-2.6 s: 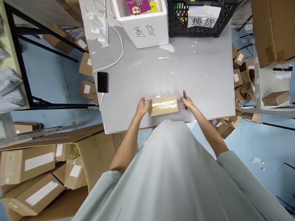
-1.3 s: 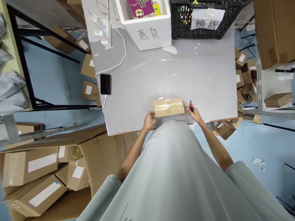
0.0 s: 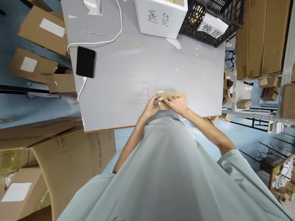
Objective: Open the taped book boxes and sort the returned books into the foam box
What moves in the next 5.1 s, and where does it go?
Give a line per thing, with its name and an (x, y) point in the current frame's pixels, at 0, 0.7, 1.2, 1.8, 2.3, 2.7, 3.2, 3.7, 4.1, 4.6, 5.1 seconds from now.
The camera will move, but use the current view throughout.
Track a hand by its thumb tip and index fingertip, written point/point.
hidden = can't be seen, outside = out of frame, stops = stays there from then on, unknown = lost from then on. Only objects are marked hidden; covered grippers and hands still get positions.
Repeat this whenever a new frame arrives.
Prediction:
red and black utility knife: (166, 101) (195, 100) (188, 103) (191, 103) (186, 104) (185, 104) (188, 107) (191, 106) (189, 107) (190, 105) (191, 103)
left hand: (161, 107)/(160, 97) (160, 107)/(158, 97) (170, 103)/(170, 93) (176, 102)/(179, 94) (177, 101)/(175, 94) (178, 101)/(175, 94) (177, 100)/(176, 94) (179, 97)/(177, 93) (184, 104)/(182, 100) (182, 106)/(181, 101) (183, 107)/(183, 103)
right hand: (169, 102)/(165, 100) (189, 101)/(185, 101) (190, 103)/(187, 103) (191, 104)/(188, 102) (186, 104)/(183, 101) (185, 104)/(183, 100) (188, 108)/(184, 106) (189, 106)/(187, 106) (187, 106)/(185, 106) (188, 105)/(185, 105) (189, 105)/(188, 105)

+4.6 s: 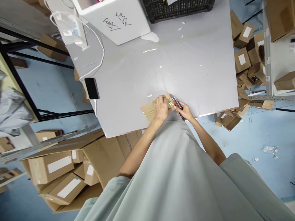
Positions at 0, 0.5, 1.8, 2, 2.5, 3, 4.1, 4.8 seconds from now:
small taped cardboard box: (157, 107) (157, 106) (144, 106) (144, 106) (144, 107) (145, 107) (147, 111) (146, 110)
red and black utility knife: (178, 106) (180, 102) (166, 108) (165, 107) (165, 105) (166, 108) (160, 110) (162, 112)
left hand: (171, 107)/(169, 102) (171, 109)/(169, 104) (151, 107)/(153, 96) (152, 107)/(152, 97) (152, 106)/(152, 98) (152, 106)/(153, 98) (143, 98)/(145, 94) (143, 104)/(145, 98)
right hand: (174, 106)/(175, 106) (175, 106)/(178, 104) (164, 110)/(164, 104) (163, 109)/(163, 102) (163, 107)/(162, 100) (166, 110)/(163, 104) (162, 115)/(160, 109) (165, 112)/(164, 111)

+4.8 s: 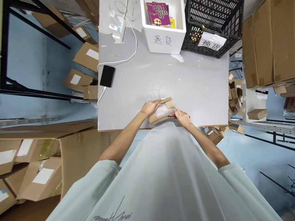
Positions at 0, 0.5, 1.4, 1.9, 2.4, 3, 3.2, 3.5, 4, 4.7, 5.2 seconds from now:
small taped cardboard box: (161, 110) (159, 109) (160, 110) (159, 109) (165, 109) (165, 110) (163, 105) (166, 106) (164, 104) stops
red and black utility knife: (174, 115) (178, 116) (178, 107) (183, 114) (184, 113) (183, 108) (181, 103) (184, 109) (180, 109) (178, 107) (179, 106)
left hand: (160, 105)/(161, 100) (160, 109)/(159, 100) (172, 123)/(174, 120) (155, 125)/(145, 116) (154, 116)/(150, 110) (151, 105)/(149, 103) (154, 103)/(150, 96) (159, 104)/(155, 95) (170, 106)/(170, 97) (168, 105)/(167, 98) (168, 105)/(167, 99)
right hand: (178, 115)/(176, 115) (174, 118)/(175, 114) (174, 110)/(178, 111) (178, 112)/(177, 111) (179, 111)/(179, 111) (177, 106)/(180, 109) (176, 100)/(178, 104) (181, 106)/(181, 106) (178, 109)/(179, 106) (177, 108)/(177, 104) (179, 107)/(177, 103)

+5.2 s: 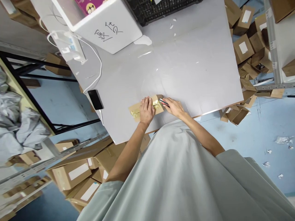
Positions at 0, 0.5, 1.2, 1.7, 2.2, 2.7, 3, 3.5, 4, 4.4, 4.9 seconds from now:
small taped cardboard box: (147, 107) (147, 107) (147, 107) (145, 107) (146, 106) (145, 107) (148, 107) (146, 110) (149, 109) (154, 114) (154, 114)
red and black utility knife: (165, 103) (169, 110) (161, 104) (160, 105) (157, 100) (158, 104) (158, 95) (159, 98) (176, 110) (169, 107) (171, 109)
left hand: (153, 106)/(151, 98) (152, 105)/(151, 97) (149, 107)/(145, 98) (145, 110)/(139, 100) (141, 109)/(138, 100) (140, 109)/(139, 103) (145, 115)/(140, 111) (156, 116)/(158, 123) (157, 111)/(159, 102) (159, 111)/(156, 104) (159, 111)/(156, 103)
right hand: (165, 105)/(161, 99) (169, 113)/(167, 108) (161, 110)/(157, 102) (158, 107)/(159, 103) (160, 106)/(156, 99) (158, 106)/(160, 101) (154, 99)/(157, 95) (157, 102)/(158, 98) (174, 113)/(173, 106) (170, 110)/(168, 102) (172, 111)/(168, 105)

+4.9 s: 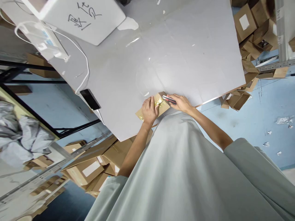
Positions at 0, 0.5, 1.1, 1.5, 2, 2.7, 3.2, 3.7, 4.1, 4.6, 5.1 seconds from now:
small taped cardboard box: (153, 107) (154, 108) (154, 112) (148, 111) (151, 114) (148, 118) (137, 102) (135, 101) (135, 101) (139, 101) (148, 97)
red and black utility knife: (170, 100) (177, 107) (175, 105) (165, 109) (170, 115) (164, 107) (172, 95) (184, 93) (186, 93) stops
pinkish item in white wrapping: hidden hidden (153, 108) (148, 111) (148, 114) (145, 121) (135, 105) (133, 102) (133, 102) (138, 101) (142, 101)
left hand: (158, 104)/(153, 96) (158, 104)/(155, 96) (151, 100)/(151, 96) (145, 103)/(147, 96) (150, 111)/(143, 100) (143, 122)/(146, 119) (127, 106)/(131, 105) (138, 116)/(137, 106) (142, 116)/(145, 115) (139, 108)/(141, 99) (147, 100)/(146, 99)
right hand: (171, 103)/(166, 97) (179, 109)/(175, 103) (170, 108)/(172, 104) (168, 109)/(165, 105) (174, 109)/(173, 110) (164, 111)/(169, 106) (169, 94)/(171, 94) (182, 92)/(185, 90) (186, 91)/(188, 89) (154, 93)/(149, 88) (151, 99)/(151, 98)

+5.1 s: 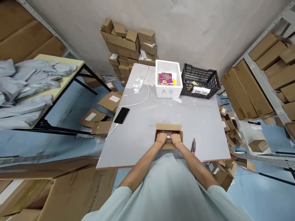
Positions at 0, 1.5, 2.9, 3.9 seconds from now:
small taped cardboard box: (169, 136) (169, 134) (229, 141) (229, 141)
pinkish item in white wrapping: (169, 136) (147, 133) (161, 140) (161, 137)
left hand: (167, 138)/(166, 137) (150, 139)/(142, 135) (193, 136)/(192, 133) (151, 149)/(150, 146)
right hand: (173, 138)/(171, 138) (179, 138)/(181, 136) (232, 150)/(227, 150) (167, 142)/(168, 143)

